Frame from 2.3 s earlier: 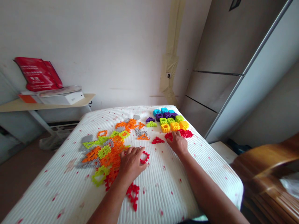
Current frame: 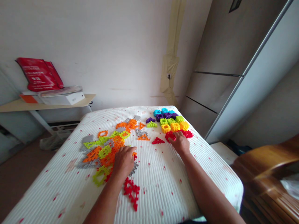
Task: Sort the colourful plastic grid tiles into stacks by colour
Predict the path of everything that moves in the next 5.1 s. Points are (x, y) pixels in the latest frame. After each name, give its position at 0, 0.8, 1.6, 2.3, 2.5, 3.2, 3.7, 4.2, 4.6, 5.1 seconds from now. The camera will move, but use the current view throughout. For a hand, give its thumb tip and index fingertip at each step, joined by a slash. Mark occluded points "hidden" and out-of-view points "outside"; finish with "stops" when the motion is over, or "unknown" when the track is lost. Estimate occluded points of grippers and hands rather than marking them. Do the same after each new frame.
red square grid tile: hidden (131, 158) (131, 149) (138, 150) (140, 149) (140, 148) (142, 151) (143, 153) (144, 153) (143, 148)
left hand: (130, 155)/(136, 148) (126, 150)/(128, 146) (132, 149)/(133, 147) (135, 149)/(134, 152) (136, 148)/(136, 151) (138, 150)/(136, 147) (139, 149)/(137, 149) (141, 151)/(138, 155) (140, 151)/(139, 150) (140, 150)/(137, 151)
right hand: (170, 138)/(173, 134) (167, 137)/(168, 134) (154, 153)/(154, 156) (153, 152)/(151, 153) (150, 154)/(147, 151) (146, 158)/(145, 146) (145, 158)/(145, 146) (145, 160)/(143, 146) (149, 158)/(143, 146) (146, 156)/(147, 147)

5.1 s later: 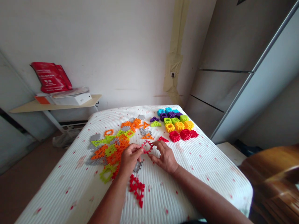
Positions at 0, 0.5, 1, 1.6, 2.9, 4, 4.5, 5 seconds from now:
red square grid tile: (147, 147) (153, 143) (175, 134) stops
red triangular grid tile: (139, 195) (139, 195) (139, 195) (139, 195) (139, 195) (153, 162) (152, 164) (153, 158)
red triangular grid tile: (134, 184) (134, 184) (134, 184) (134, 184) (133, 184) (146, 160) stops
left hand: (144, 149)/(141, 150) (146, 148)/(143, 147) (143, 146)/(140, 142) (143, 146)/(140, 142) (121, 142)/(119, 140) (137, 147)/(138, 147) (143, 158)/(147, 154) (144, 160)/(148, 156)
right hand: (151, 155)/(151, 145) (154, 148)/(155, 139) (175, 136)/(177, 131) (174, 136)/(177, 132) (137, 194)/(141, 177) (152, 159)/(151, 154) (157, 167)/(152, 156) (157, 161)/(154, 157)

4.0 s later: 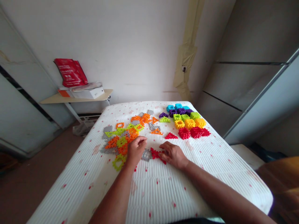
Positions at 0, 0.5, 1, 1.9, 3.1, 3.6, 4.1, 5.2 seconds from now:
red triangular grid tile: (162, 157) (161, 158) (162, 153) (168, 140) (170, 136) stops
left hand: (146, 141)/(147, 140) (152, 151)/(156, 148) (153, 153)/(156, 150) (152, 153)/(156, 150) (153, 153)/(155, 151) (150, 152)/(155, 150) (150, 151)/(153, 149) (147, 151)/(150, 151)
right hand: (161, 154)/(159, 149) (165, 161)/(160, 151) (165, 156)/(163, 152) (174, 141)/(170, 139) (176, 136)/(174, 137) (170, 141)/(167, 142) (162, 159)/(158, 156) (161, 154)/(154, 152)

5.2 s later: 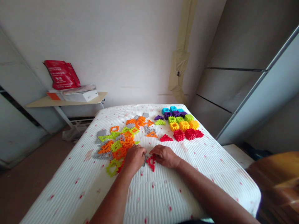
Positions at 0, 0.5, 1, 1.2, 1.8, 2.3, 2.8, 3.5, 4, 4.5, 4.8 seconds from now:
red triangular grid tile: (151, 162) (159, 146) (165, 137) stops
left hand: (142, 154)/(145, 155) (141, 154)/(145, 155) (141, 155)/(145, 155) (141, 155)/(145, 155) (142, 154)/(146, 151) (159, 142)/(159, 138) stops
right hand: (156, 157)/(150, 156) (166, 147)/(161, 145) (171, 138)/(168, 136) (171, 138)/(168, 137) (171, 139)/(168, 137) (177, 143)/(174, 145) (178, 149)/(175, 152) stops

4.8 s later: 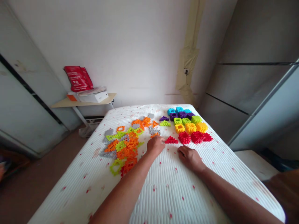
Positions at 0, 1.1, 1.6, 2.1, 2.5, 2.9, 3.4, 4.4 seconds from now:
red square grid tile: (125, 170) (125, 170) (126, 174) (123, 169) (135, 156) (152, 154) (157, 151) (185, 135)
left hand: (163, 144)/(165, 142) (120, 183)/(122, 177) (124, 181)/(126, 178) (115, 177)/(119, 174) (130, 161)/(131, 162) (146, 157)/(146, 163) (151, 159)/(151, 159) (152, 160)/(152, 166)

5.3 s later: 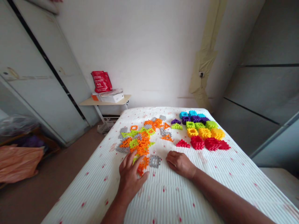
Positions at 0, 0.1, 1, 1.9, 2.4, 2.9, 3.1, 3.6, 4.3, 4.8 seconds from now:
lime green square tile: (136, 159) (135, 160) (129, 162) (136, 161) (135, 167) stops
left hand: (143, 170)/(143, 157) (147, 174)/(146, 157) (143, 167)/(142, 156) (138, 165)/(139, 153) (132, 162)/(132, 152) (128, 160)/(128, 154) (128, 152)/(130, 147) (137, 130)/(139, 129) (140, 126)/(139, 127) (157, 133)/(154, 134)
right hand: (169, 161)/(168, 164) (169, 158)/(166, 156) (159, 148)/(156, 145) (162, 150)/(159, 150) (162, 150)/(159, 151) (162, 151)/(159, 152) (161, 151)/(159, 153) (162, 152)/(159, 155) (162, 152)/(159, 155) (158, 141)/(158, 130)

